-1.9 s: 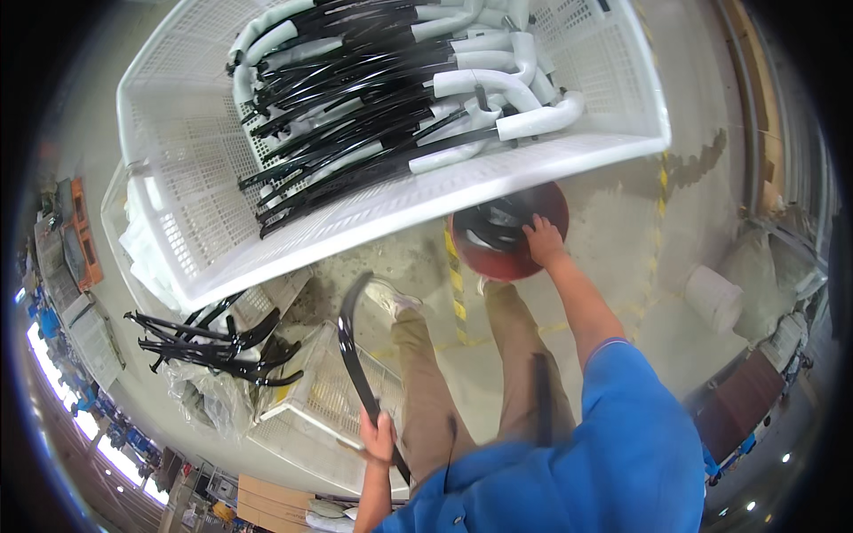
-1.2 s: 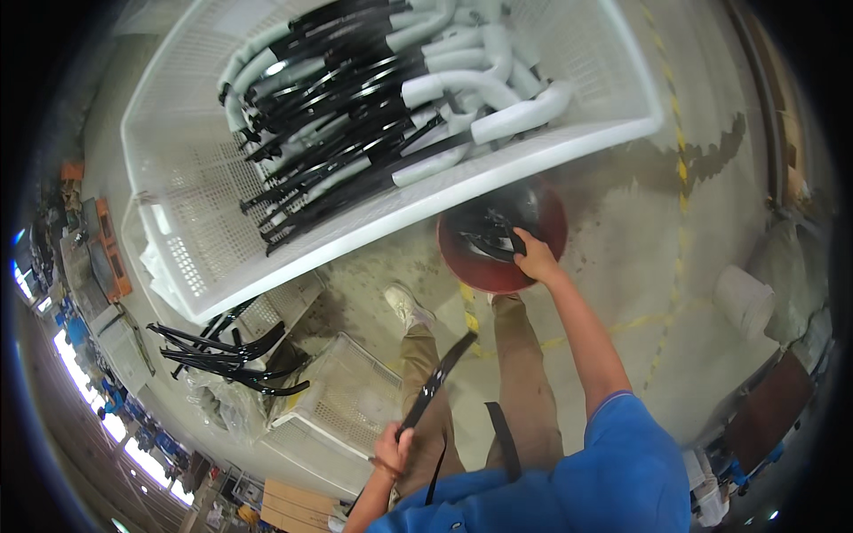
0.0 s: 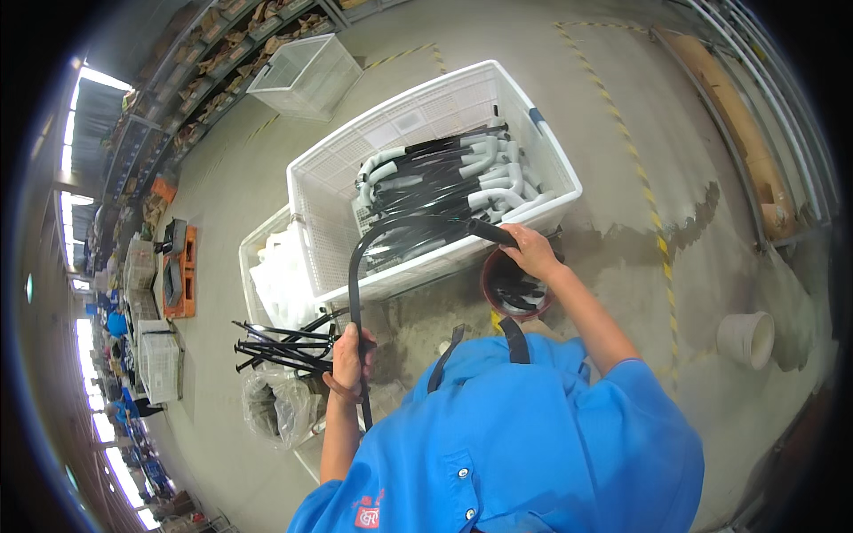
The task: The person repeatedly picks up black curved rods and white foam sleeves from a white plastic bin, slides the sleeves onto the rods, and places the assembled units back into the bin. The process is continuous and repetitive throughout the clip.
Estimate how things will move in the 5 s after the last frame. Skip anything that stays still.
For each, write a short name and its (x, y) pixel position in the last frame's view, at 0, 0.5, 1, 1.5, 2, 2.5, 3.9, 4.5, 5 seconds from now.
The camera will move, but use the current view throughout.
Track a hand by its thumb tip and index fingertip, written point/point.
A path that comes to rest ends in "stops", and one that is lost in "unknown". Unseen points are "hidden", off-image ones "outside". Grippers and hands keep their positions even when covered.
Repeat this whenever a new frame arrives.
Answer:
black curved metal rod: (355, 296) (390, 309) (394, 319) (412, 331) (333, 319) (284, 328) (265, 399) (269, 394) (265, 378)
black rubber grip sleeve: (496, 235) (506, 247) (506, 242) (487, 244) (359, 226) (279, 235) (225, 337) (235, 359) (260, 362)
left hand: (347, 323)/(370, 341) (395, 346)/(412, 366) (420, 368)/(424, 379) (439, 365)/(439, 379) (341, 350)/(346, 361) (302, 351)/(312, 359) (292, 405)/(295, 404) (281, 397)/(291, 392) (263, 374)/(271, 375)
right hand: (505, 248)/(504, 228) (500, 260)/(491, 227) (498, 264)/(493, 249) (435, 276)/(428, 255) (382, 233)/(360, 217) (291, 243)/(284, 224) (206, 327)/(235, 331) (239, 374)/(242, 361) (261, 360)/(256, 354)

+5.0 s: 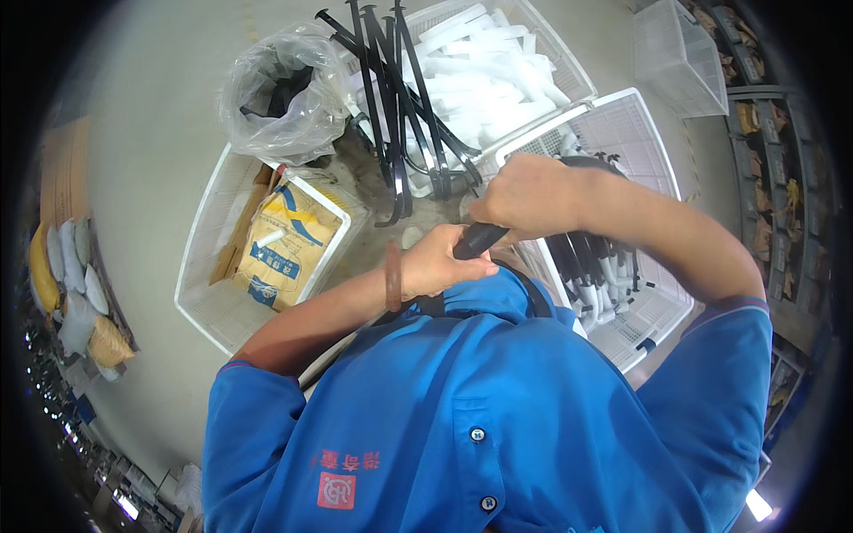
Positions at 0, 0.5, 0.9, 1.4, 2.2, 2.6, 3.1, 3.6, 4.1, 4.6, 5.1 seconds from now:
black curved metal rod: (469, 248) (418, 231) (375, 241) (339, 182) (405, 223) (442, 215) (457, 188) (651, 256) (551, 291) (550, 276) (550, 276)
black rubber grip sleeve: (496, 231) (468, 137) (402, 140) (378, 69) (428, 214) (481, 221) hidden hidden hidden hidden hidden
white foam sleeve: hidden hidden (515, 139) (545, 111) (490, 147) (530, 145) (580, 137) (732, 240) (537, 235) (531, 226) (531, 226)
black curved metal rod: (421, 91) (421, 91) (421, 91) (421, 91) (421, 91) (421, 91) (421, 91) (421, 91) (421, 91) (421, 91) (450, 92)
left hand: (496, 272)/(484, 266) (464, 198)/(455, 208) (422, 201)/(421, 209) (396, 150)/(396, 161) (448, 240)/(432, 247) (500, 256)/(481, 255) (569, 225)/(555, 212) (655, 270)/(679, 232) (350, 276)/(347, 275) (387, 295)/(384, 293) (353, 346)/(353, 346)
right hand: (506, 241)/(508, 216) (517, 121)/(501, 103) (513, 129)/(511, 129) (563, 108)/(560, 82) (478, 156)/(472, 148) (602, 192)/(604, 153) (638, 250)/(672, 226) (726, 252)/(740, 249) (552, 278)/(558, 265) (472, 209)/(466, 201) (470, 157)/(479, 161)

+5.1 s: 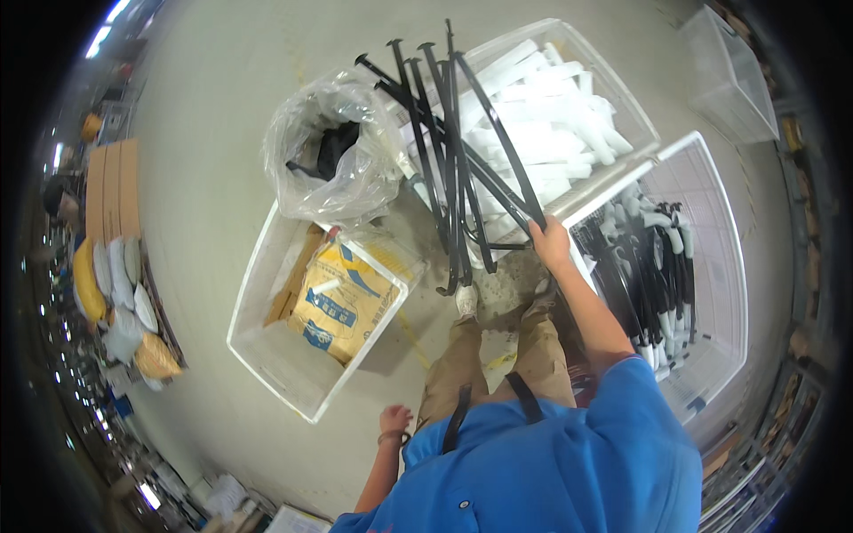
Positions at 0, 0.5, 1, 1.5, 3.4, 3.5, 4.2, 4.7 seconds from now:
black curved metal rod: (507, 144) (548, 208) (439, 368) (371, 353) (570, 325) (570, 324) (564, 375) (562, 391)
black rubber grip sleeve: hidden hidden hidden hidden (625, 470) (622, 469) (621, 497) (622, 512)
left hand: (404, 406)/(404, 405) (543, 311)/(584, 288) (486, 408)/(475, 402) (422, 372)/(411, 371) (607, 445)/(576, 448) (602, 445)/(572, 447) (570, 467)/(551, 468) (563, 476)/(544, 478)
right hand: (531, 221)/(541, 224) (578, 346)/(594, 337) (569, 407)/(573, 403) (548, 368)/(546, 369) (618, 472)/(630, 471) (616, 471)/(628, 469) (620, 484)/(637, 480) (616, 514)/(625, 495)

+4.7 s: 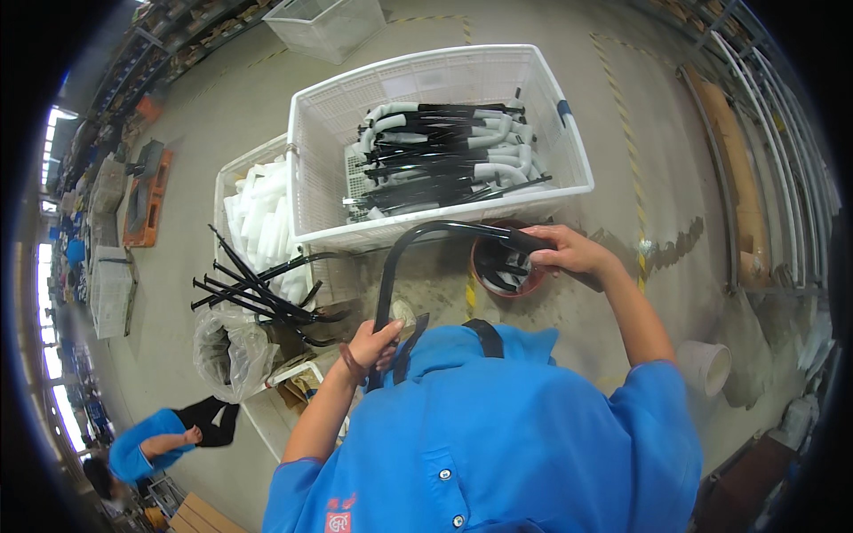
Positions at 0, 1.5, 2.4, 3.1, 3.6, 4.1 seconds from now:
black curved metal rod: (386, 286) (430, 334) (377, 283) (399, 288) (407, 291) (312, 303)
black rubber grip sleeve: (546, 249) (577, 191) (551, 251) (573, 280) (576, 248) (331, 232)
left hand: (400, 321)/(392, 340) (437, 349)/(427, 352) (398, 321)/(389, 337) (412, 324)/(404, 340) (416, 340)/(408, 350) (343, 336)/(345, 353)
right hand: (532, 261)/(515, 243) (564, 212)/(561, 186) (540, 265)/(539, 239) (539, 260)/(524, 260) (512, 258)/(521, 242) (338, 241)/(335, 233)

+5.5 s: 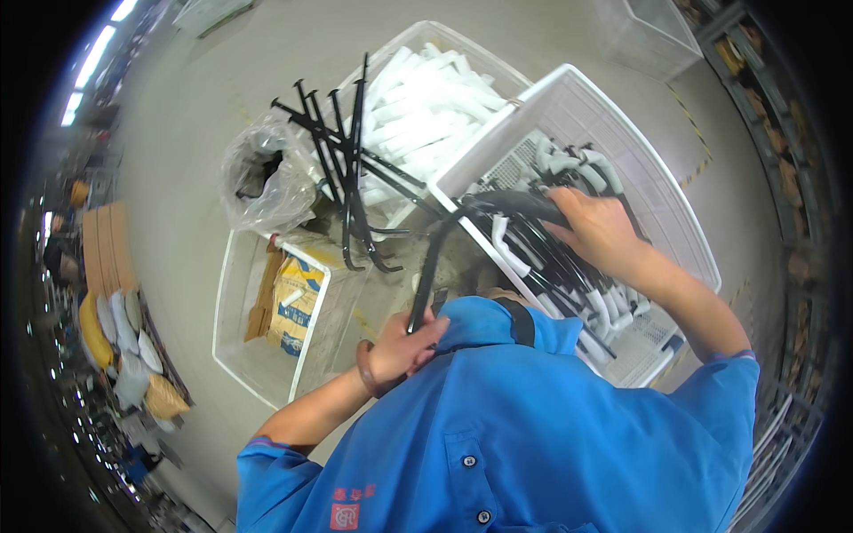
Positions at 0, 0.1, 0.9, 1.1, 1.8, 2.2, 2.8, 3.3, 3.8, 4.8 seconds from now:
black curved metal rod: (428, 273) (436, 273) (397, 275) (403, 336) (370, 317) (387, 356) (413, 355) (391, 326) (383, 320) (328, 221)
black rubber grip sleeve: (533, 207) (534, 193) (489, 164) (510, 240) (450, 205) (472, 258) (471, 294) (402, 303) (396, 307) (334, 184)
left hand: (444, 315)/(432, 330) (455, 319)/(438, 337) (420, 312)/(402, 327) (431, 356)/(425, 355) (393, 342)/(380, 353) (420, 367)/(403, 372) (434, 375)/(431, 368) (419, 356)/(407, 350) (397, 348)/(389, 339) (325, 221)/(345, 223)
right hand: (551, 221)/(552, 192) (554, 219)/(561, 199) (492, 195)/(506, 165) (519, 294)/(532, 273) (488, 228)/(477, 192) (510, 295)/(501, 269) (486, 342)/(501, 317) (415, 279)/(407, 270) (408, 324)/(408, 299) (444, 160)/(445, 149)

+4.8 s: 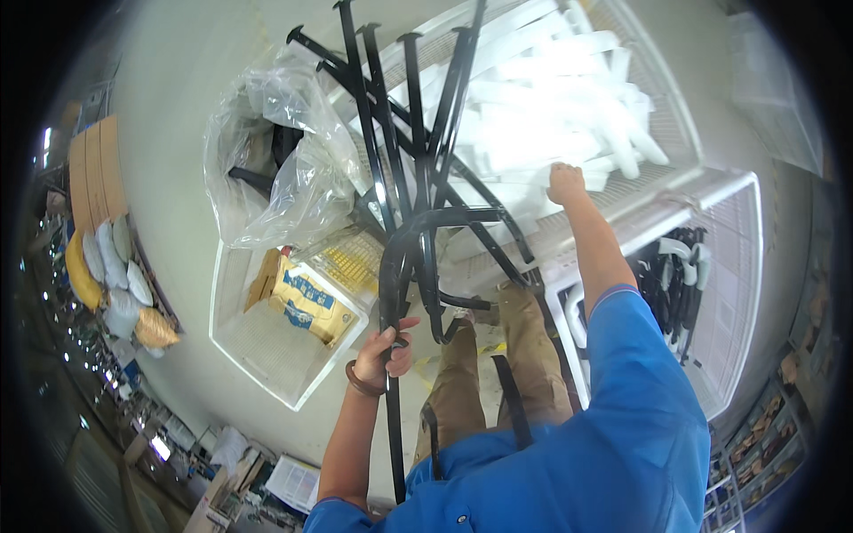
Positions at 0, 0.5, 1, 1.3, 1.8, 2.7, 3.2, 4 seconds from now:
black curved metal rod: (389, 320) (359, 323) (364, 367) (442, 425) (495, 466) (509, 488) (720, 383) (610, 384)
black rubber grip sleeve: (400, 243) (368, 219) (432, 312) (505, 447) (535, 520) (538, 523) hidden hidden
white foam sleeve: (566, 184) (603, 194) (644, 310) (591, 373) (593, 420) (618, 451) (613, 394) (599, 322)
left hand: (388, 329)/(415, 320) (365, 332)/(389, 316) (365, 415)/(398, 390) (445, 483)/(450, 468) (494, 532)/(494, 519) outside/(484, 527) (689, 509)/(714, 497) (405, 402)/(404, 400)
right hand: (550, 189)/(555, 170) (614, 209)/(607, 188) (651, 391)/(676, 374) (579, 473)/(599, 455) (588, 503)/(596, 498) (608, 518)/(611, 520) (748, 483)/(752, 470) (576, 349)/(580, 338)

